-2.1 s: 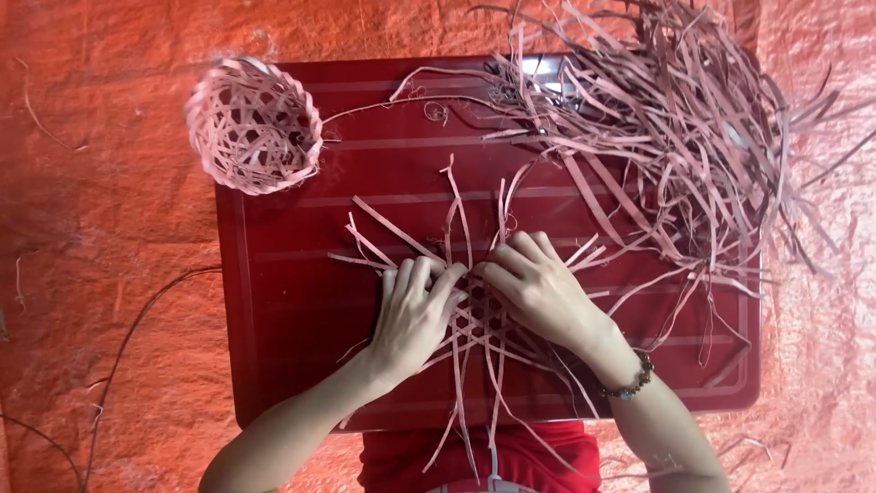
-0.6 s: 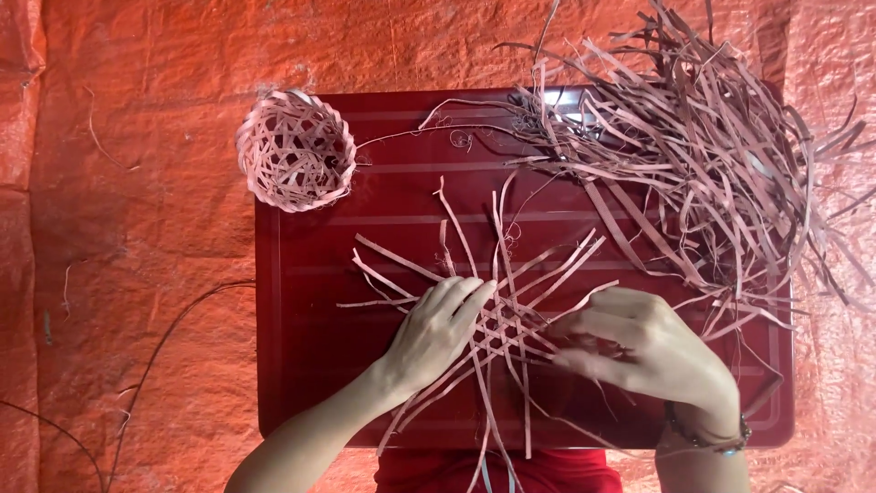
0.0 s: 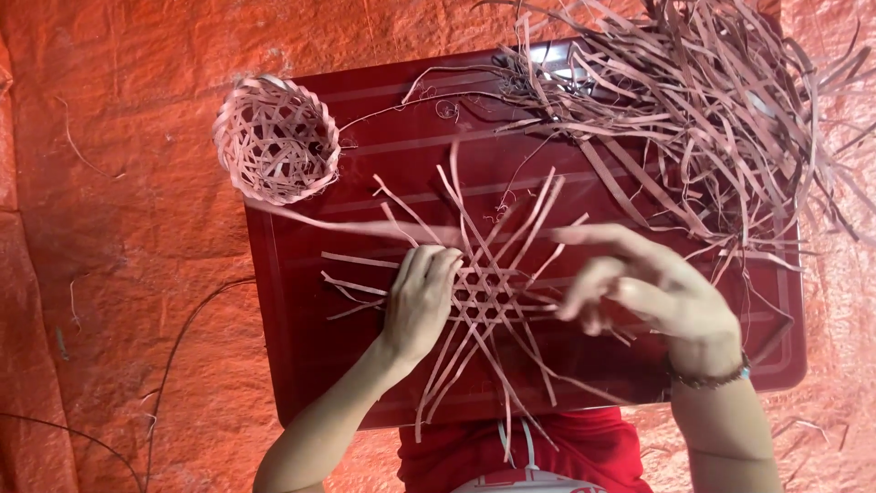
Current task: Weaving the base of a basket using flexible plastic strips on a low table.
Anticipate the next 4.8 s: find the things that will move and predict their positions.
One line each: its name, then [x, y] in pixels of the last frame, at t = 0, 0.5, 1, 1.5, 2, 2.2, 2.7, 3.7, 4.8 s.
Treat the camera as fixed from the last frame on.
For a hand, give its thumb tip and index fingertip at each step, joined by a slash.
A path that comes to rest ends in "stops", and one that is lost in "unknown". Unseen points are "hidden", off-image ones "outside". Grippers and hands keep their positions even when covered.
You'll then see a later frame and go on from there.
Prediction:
flat woven basket base of pink strips: [482, 294] [482, 307] [479, 314] [490, 315] [500, 318] [500, 321] [492, 313] [490, 305] [504, 312]
left hand: [459, 267]/[454, 251] [470, 289]/[460, 276] [467, 283]/[463, 275] [459, 285]/[477, 279] [478, 296]/[486, 297] [484, 299]/[490, 301] [470, 280]/[474, 276] [475, 277]/[485, 275] [490, 290]/[482, 271]
right hand: [619, 289]/[560, 239] [513, 339]/[508, 328] [492, 312]/[472, 292] [485, 281]/[486, 226] [485, 281]/[477, 246] [488, 288]/[477, 263] [490, 290]/[487, 283] [506, 271]/[502, 254] [556, 284]/[542, 295]

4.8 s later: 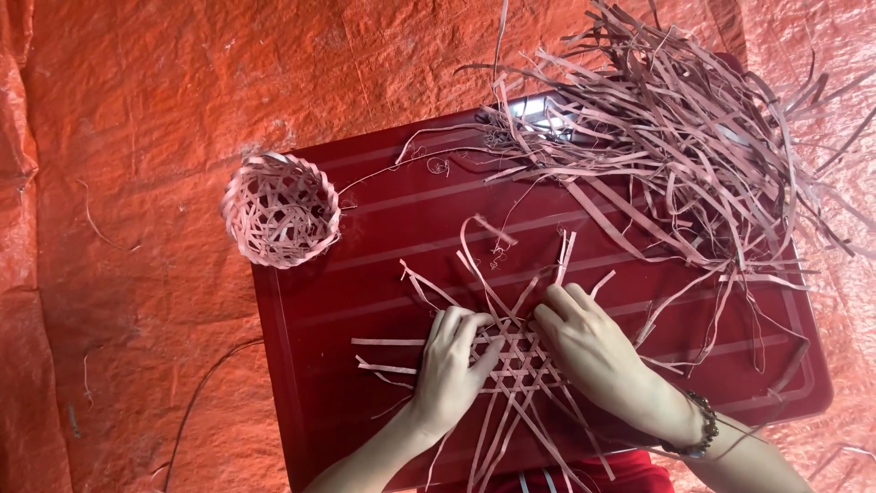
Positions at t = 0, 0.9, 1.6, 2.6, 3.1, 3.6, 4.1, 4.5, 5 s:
flat woven basket base of pink strips: [516, 360] [511, 359] [508, 355] [497, 359] [500, 361] [500, 359] [501, 362] [494, 364] [495, 368]
left hand: [500, 339]/[490, 320] [496, 322]/[491, 324] [487, 317]/[482, 324] [474, 321]/[477, 311] [490, 323]/[484, 322] [483, 321]/[479, 330] [488, 332]/[489, 317] [480, 326]/[492, 300] [483, 332]/[494, 329]
right hand: [565, 327]/[553, 339] [537, 329]/[531, 326] [549, 331]/[518, 312] [497, 322]/[499, 316] [502, 324]/[500, 318] [503, 317]/[504, 318] [506, 320]/[499, 328] [515, 327]/[504, 340] [519, 341]/[520, 342]

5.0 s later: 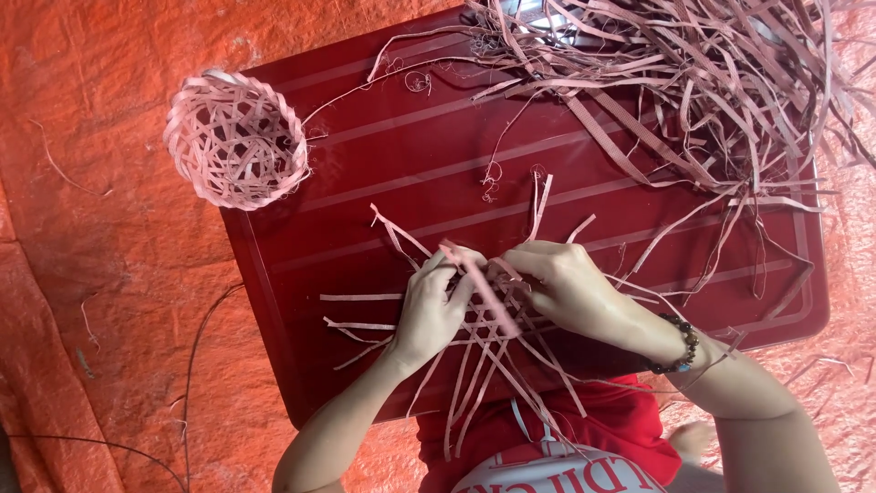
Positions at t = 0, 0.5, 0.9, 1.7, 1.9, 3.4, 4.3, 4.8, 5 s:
flat woven basket base of pink strips: [487, 310] [494, 308] [505, 295] [504, 285] [504, 284] [506, 291] stops
left hand: [474, 272]/[486, 270] [476, 270]/[483, 235] [504, 292]/[494, 262] [486, 271]/[487, 252] [486, 272]/[485, 252] [486, 282]/[490, 259] [484, 278]/[481, 257] [482, 276]/[492, 261] [481, 273]/[494, 259]
right hand: [513, 282]/[513, 283] [498, 263]/[501, 248] [515, 254]/[522, 243] [541, 244]/[542, 252] [545, 245]/[545, 248] [523, 252]/[537, 249] [522, 252]/[532, 248] [518, 254]/[535, 255] [519, 256]/[536, 257]

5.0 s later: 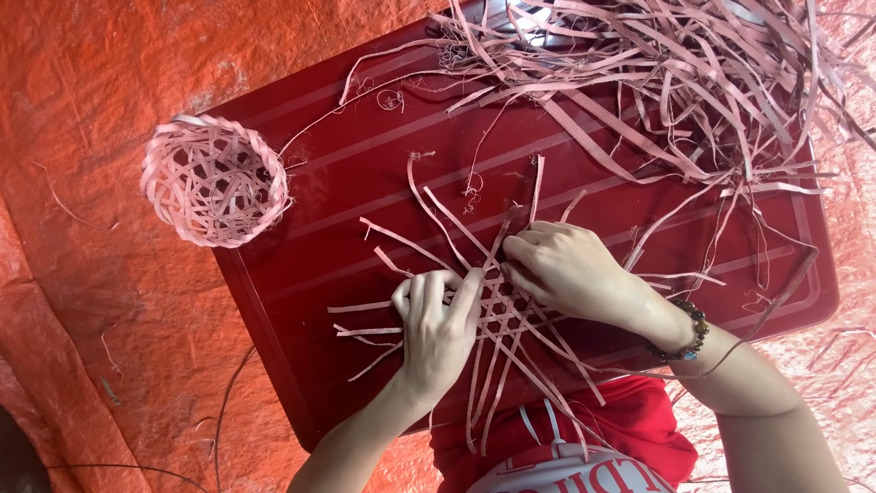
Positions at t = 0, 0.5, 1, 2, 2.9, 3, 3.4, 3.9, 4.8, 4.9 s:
flat woven basket base of pink strips: [497, 304] [496, 303] [496, 303] [491, 309] [482, 322] [482, 324] [480, 326] stops
left hand: [470, 288]/[481, 273] [467, 287]/[482, 273] [480, 284]/[460, 264] [470, 273]/[463, 286] [470, 275]/[462, 268] [471, 274]/[464, 276] [469, 276]/[459, 289] [472, 275]/[458, 294] [458, 291]/[452, 289] [453, 290]/[447, 290]
right hand: [506, 268]/[524, 267] [507, 271]/[523, 269] [512, 270]/[522, 268] [501, 271]/[515, 266] [496, 278]/[499, 282] [487, 280]/[493, 278] [480, 295]/[495, 294] [483, 300]/[498, 297] [487, 294]/[500, 286] [485, 293]/[499, 283]

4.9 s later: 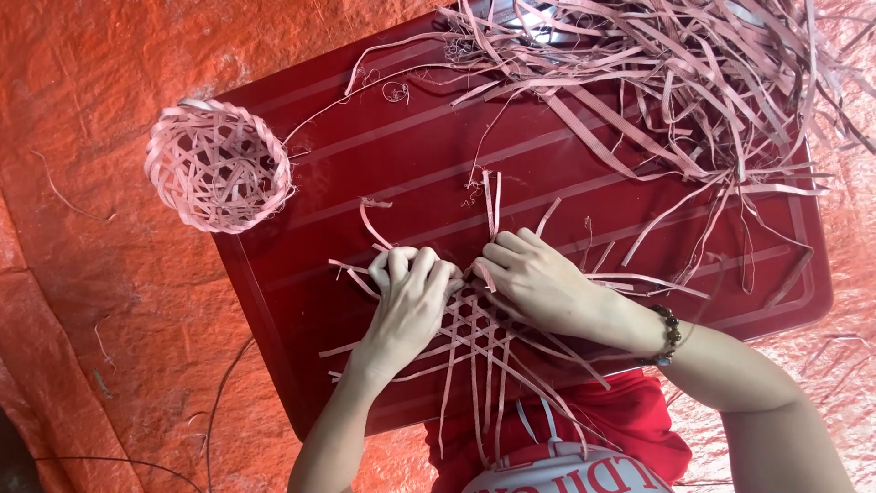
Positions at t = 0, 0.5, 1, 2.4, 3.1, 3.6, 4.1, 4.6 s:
flat woven basket base of pink strips: [474, 320] [474, 311] [469, 314] [464, 292] [480, 290] stops
left hand: [453, 284]/[447, 283] [448, 274]/[453, 268] [457, 275]/[455, 280] [445, 264]/[442, 270] [446, 268]/[464, 264] [453, 262]/[451, 265] [449, 258]/[445, 267] [458, 265]/[451, 255]
right hand: [484, 287]/[498, 277] [480, 275]/[493, 266] [479, 292]/[488, 283] [491, 299]/[466, 287] [484, 249]/[460, 211] [486, 241]/[485, 263] [481, 269]/[462, 237] [489, 262]/[491, 237]

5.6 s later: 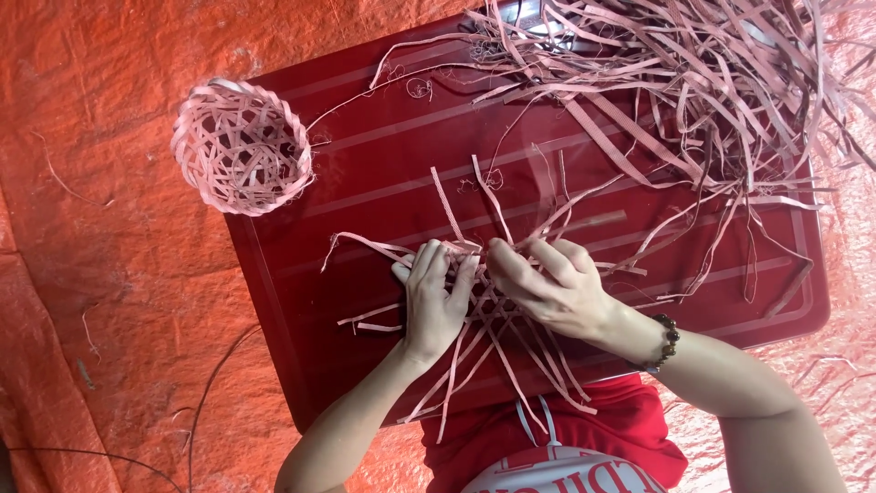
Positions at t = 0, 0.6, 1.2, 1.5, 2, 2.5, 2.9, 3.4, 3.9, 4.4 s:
flat woven basket base of pink strips: [490, 290] [490, 289] [485, 301] stops
left hand: [474, 256]/[461, 272] [474, 257]/[464, 267] [485, 258]/[474, 269] [474, 259]/[455, 276] [475, 260]/[469, 261] [466, 274]/[466, 262] [477, 264]/[463, 267] [470, 268]/[462, 261] [471, 274]/[490, 285] [478, 261]/[474, 235]
right hand: [503, 269]/[494, 264] [515, 258]/[515, 251] [496, 272]/[514, 268] [497, 273]/[516, 270] [494, 270]/[518, 267] [498, 263]/[509, 263] [493, 269]/[506, 270] [491, 267]/[493, 265] stops

